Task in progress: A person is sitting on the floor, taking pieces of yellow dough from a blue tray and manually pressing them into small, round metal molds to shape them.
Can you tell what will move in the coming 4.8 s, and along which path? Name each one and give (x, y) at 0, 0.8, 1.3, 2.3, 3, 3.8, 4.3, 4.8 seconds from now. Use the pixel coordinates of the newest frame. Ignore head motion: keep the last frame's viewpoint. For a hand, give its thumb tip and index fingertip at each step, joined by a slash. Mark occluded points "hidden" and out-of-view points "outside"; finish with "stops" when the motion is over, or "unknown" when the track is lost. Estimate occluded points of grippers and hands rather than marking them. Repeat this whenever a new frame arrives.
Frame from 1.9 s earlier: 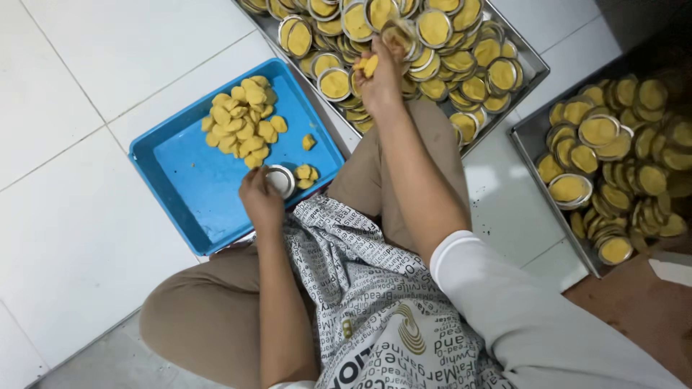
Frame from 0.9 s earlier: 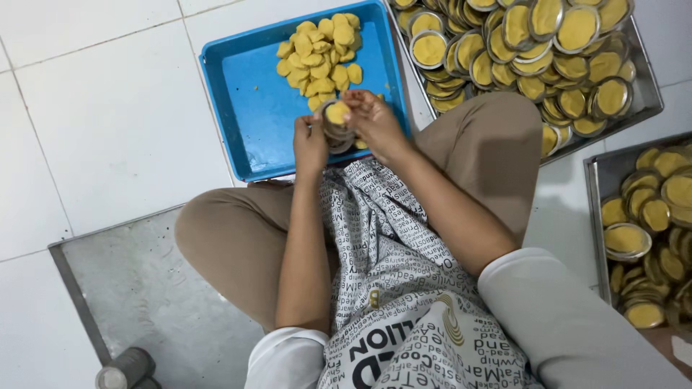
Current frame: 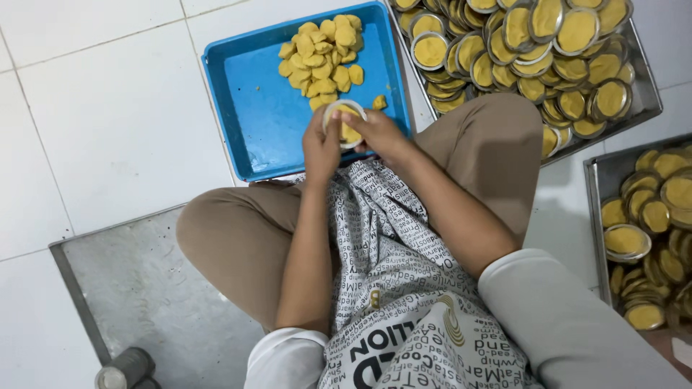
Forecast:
round metal mold: (345, 124) (493, 10) (550, 9) stops
round metal mold: hidden (338, 138) (338, 138) (330, 135) (334, 114) (345, 125) (353, 130) (520, 8)
yellow dough piece: (348, 125) (489, 11) (548, 7) stops
yellow dough piece: (364, 136) (364, 136) (364, 136) (374, 97) (337, 117) (348, 127) (358, 133) (520, 8)
yellow dough piece: hidden hidden hidden (382, 108) (362, 118) hidden hidden (482, 42)
left hand: (338, 112)/(338, 103) (339, 116)/(321, 96) (319, 131)/(327, 110) (310, 136)/(307, 131) (323, 117)/(319, 121) (338, 112)/(342, 105) (346, 116)/(346, 101) (312, 136)/(313, 113)
right hand: (345, 115)/(344, 122) (485, 21)/(485, 27) (417, 54)/(415, 54) (369, 82)/(370, 87) (344, 119)/(346, 101) (346, 113)/(344, 121) (355, 117)/(357, 127) (501, 15)/(492, 13)

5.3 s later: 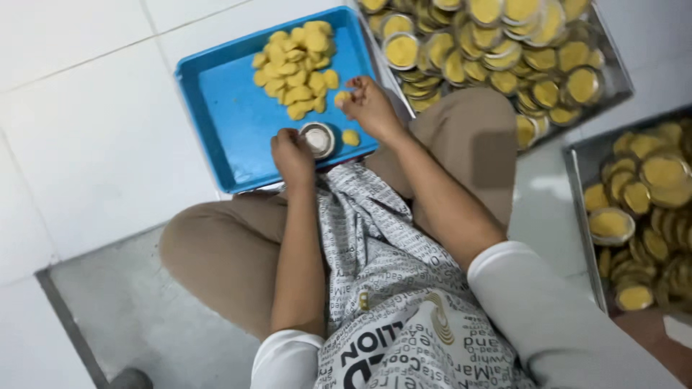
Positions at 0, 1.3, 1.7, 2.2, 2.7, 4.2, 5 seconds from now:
round metal mold: (316, 139) (311, 119) (317, 122) (323, 122) (405, 31) (495, 1) (495, 1)
yellow dough piece: (343, 99) (309, 119) (312, 122) (316, 123) (409, 29) (490, 1) (490, 1)
yellow dough piece: hidden hidden hidden hidden hidden (315, 88) (328, 105)
left hand: (299, 139)/(293, 135) (309, 123)/(301, 121) (317, 115)/(302, 106) (327, 118)/(305, 96) (278, 119)/(304, 103) (274, 122)/(275, 112) (302, 130)/(297, 135)
right hand: (341, 102)/(349, 87) (314, 124)/(323, 93) (322, 116)/(316, 114) (332, 104)/(325, 110) (423, 29)/(417, 42) (307, 93)/(316, 89) (334, 107)/(335, 90)

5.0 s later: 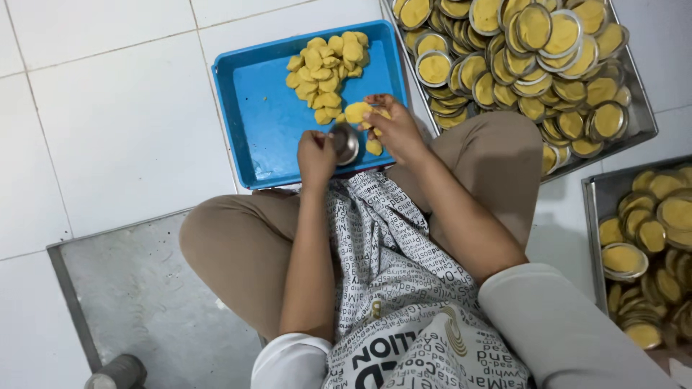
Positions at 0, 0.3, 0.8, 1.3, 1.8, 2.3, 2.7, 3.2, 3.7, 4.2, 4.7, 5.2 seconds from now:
round metal mold: (343, 144) (340, 127) (349, 131) (352, 129) (446, 47) (436, 63) hidden hidden hidden hidden hidden hidden
round metal mold: hidden hidden hidden hidden (347, 146) (336, 148) (339, 122) (340, 133) (351, 127) (425, 72) (546, 98) (546, 98)
yellow dough piece: (358, 112) (338, 130) (349, 132) (351, 128) (446, 47) (436, 63) hidden hidden hidden hidden hidden hidden
yellow dough piece: (381, 116) (363, 130) (389, 114) (416, 97) (446, 80) (409, 71) (344, 124) (344, 134) (352, 129) (423, 73) (546, 98) (546, 98)
left hand: (329, 134)/(323, 138) (343, 129)/(327, 127) (335, 118)/(345, 112) (352, 125)/(337, 108) (344, 127)/(344, 116) (324, 143)/(325, 137) (325, 124)/(323, 130) (337, 119)/(338, 119) (337, 119)/(344, 110) (336, 114)/(344, 110) (330, 144)/(335, 125) (324, 145)/(318, 139)
right hand: (364, 115)/(367, 99) (345, 137)/(360, 123) (350, 118)/(346, 129) (362, 106)/(346, 123) (458, 44)/(458, 61) (402, 82)/(426, 70) (344, 126)/(354, 110) (339, 128)/(343, 134) (352, 117)/(352, 122) (442, 63)/(445, 77) (452, 71)/(464, 51) (373, 97)/(374, 106)

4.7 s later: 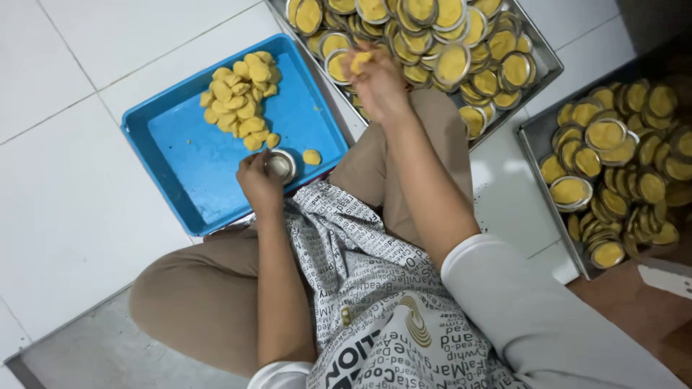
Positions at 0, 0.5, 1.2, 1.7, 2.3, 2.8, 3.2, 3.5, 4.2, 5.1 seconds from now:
round metal mold: (279, 168) (276, 167) (197, 156) (207, 149) (252, 147) (256, 148) (234, 154) (267, 153) (244, 153) (249, 152)
handful of yellow dough pieces: hidden hidden (250, 129) (283, 124) (309, 121) (278, 146) (294, 152) (299, 170) (294, 130) (286, 130)
left hand: (266, 168)/(265, 148) (263, 169)/(255, 165) (199, 171)/(192, 173) (209, 162)/(201, 165) (250, 151)/(248, 162) (253, 144)/(255, 157) (230, 150)/(227, 154) (253, 142)/(260, 135) (241, 148)/(238, 140) (251, 146)/(250, 137)
right hand: (357, 68)/(361, 45) (293, 111)/(297, 119) (243, 137)/(262, 114) (285, 123)/(283, 112) (306, 87)/(304, 98) (280, 152)/(266, 141) (289, 153)/(276, 140) (270, 141)/(276, 149) (291, 140)/(296, 120) (282, 125)/(282, 112)

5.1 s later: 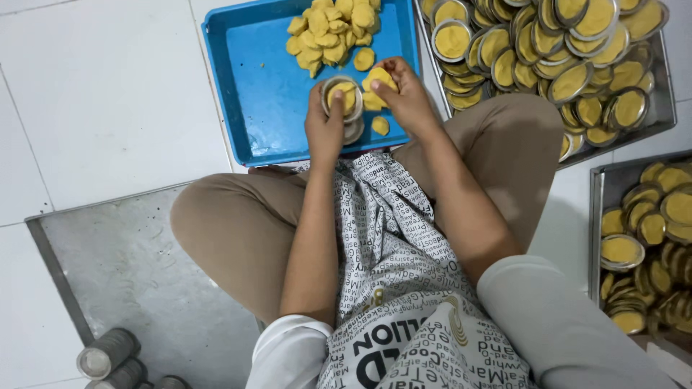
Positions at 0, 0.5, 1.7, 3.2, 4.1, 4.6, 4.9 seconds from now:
round metal mold: (341, 98) (346, 102) (345, 96) (356, 128) (371, 166) (379, 138) (379, 126)
handful of yellow dough pieces: (377, 89) (364, 99) (382, 110) stops
left hand: (338, 93)/(337, 83) (349, 95)/(347, 84) (339, 88)/(335, 79) (350, 117)/(344, 96) (360, 178)/(353, 136) (368, 131)/(361, 104) (372, 116)/(363, 102)
right hand: (373, 82)/(378, 67) (356, 98)/(352, 87) (383, 69)/(369, 68) (368, 113)/(360, 117) (377, 170)/(364, 141) (372, 124)/(374, 126) (391, 102)/(381, 123)

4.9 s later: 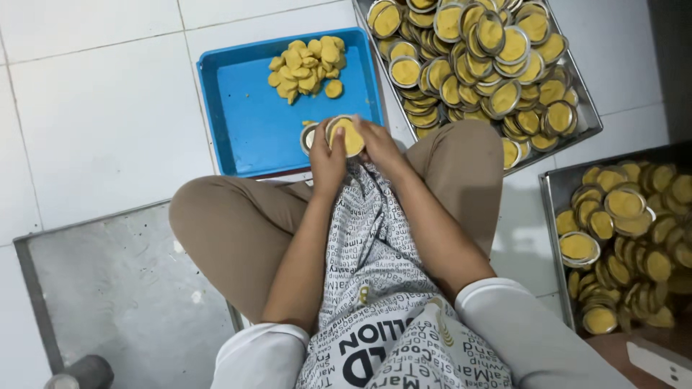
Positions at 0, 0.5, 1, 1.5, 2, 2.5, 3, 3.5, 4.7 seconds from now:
round metal mold: (346, 136) (387, 100) (493, 29) hidden hidden hidden hidden hidden hidden
round metal mold: (313, 138) (317, 137) (320, 136) (334, 136) (329, 130) (321, 132) (321, 132) (323, 130) (327, 109)
handful of yellow dough pieces: (352, 129) (352, 129) (352, 129) (352, 129) (352, 129) (352, 129) (355, 127) (372, 107) (346, 121)
left hand: (339, 127)/(332, 117) (332, 114)/(323, 100) (321, 138)/(299, 126) (328, 140)/(311, 130) (323, 131)/(316, 113) (286, 119)/(275, 108) (322, 127)/(326, 113) (319, 136)/(315, 124) (322, 114)/(320, 116)
right hand: (354, 114)/(348, 133) (400, 86)/(395, 95) (463, 58)/(465, 60) (460, 50)/(483, 28) (424, 69)/(418, 59) (300, 184)/(303, 185) (355, 129)/(348, 107) (375, 90)/(381, 87) (345, 119)/(347, 107)

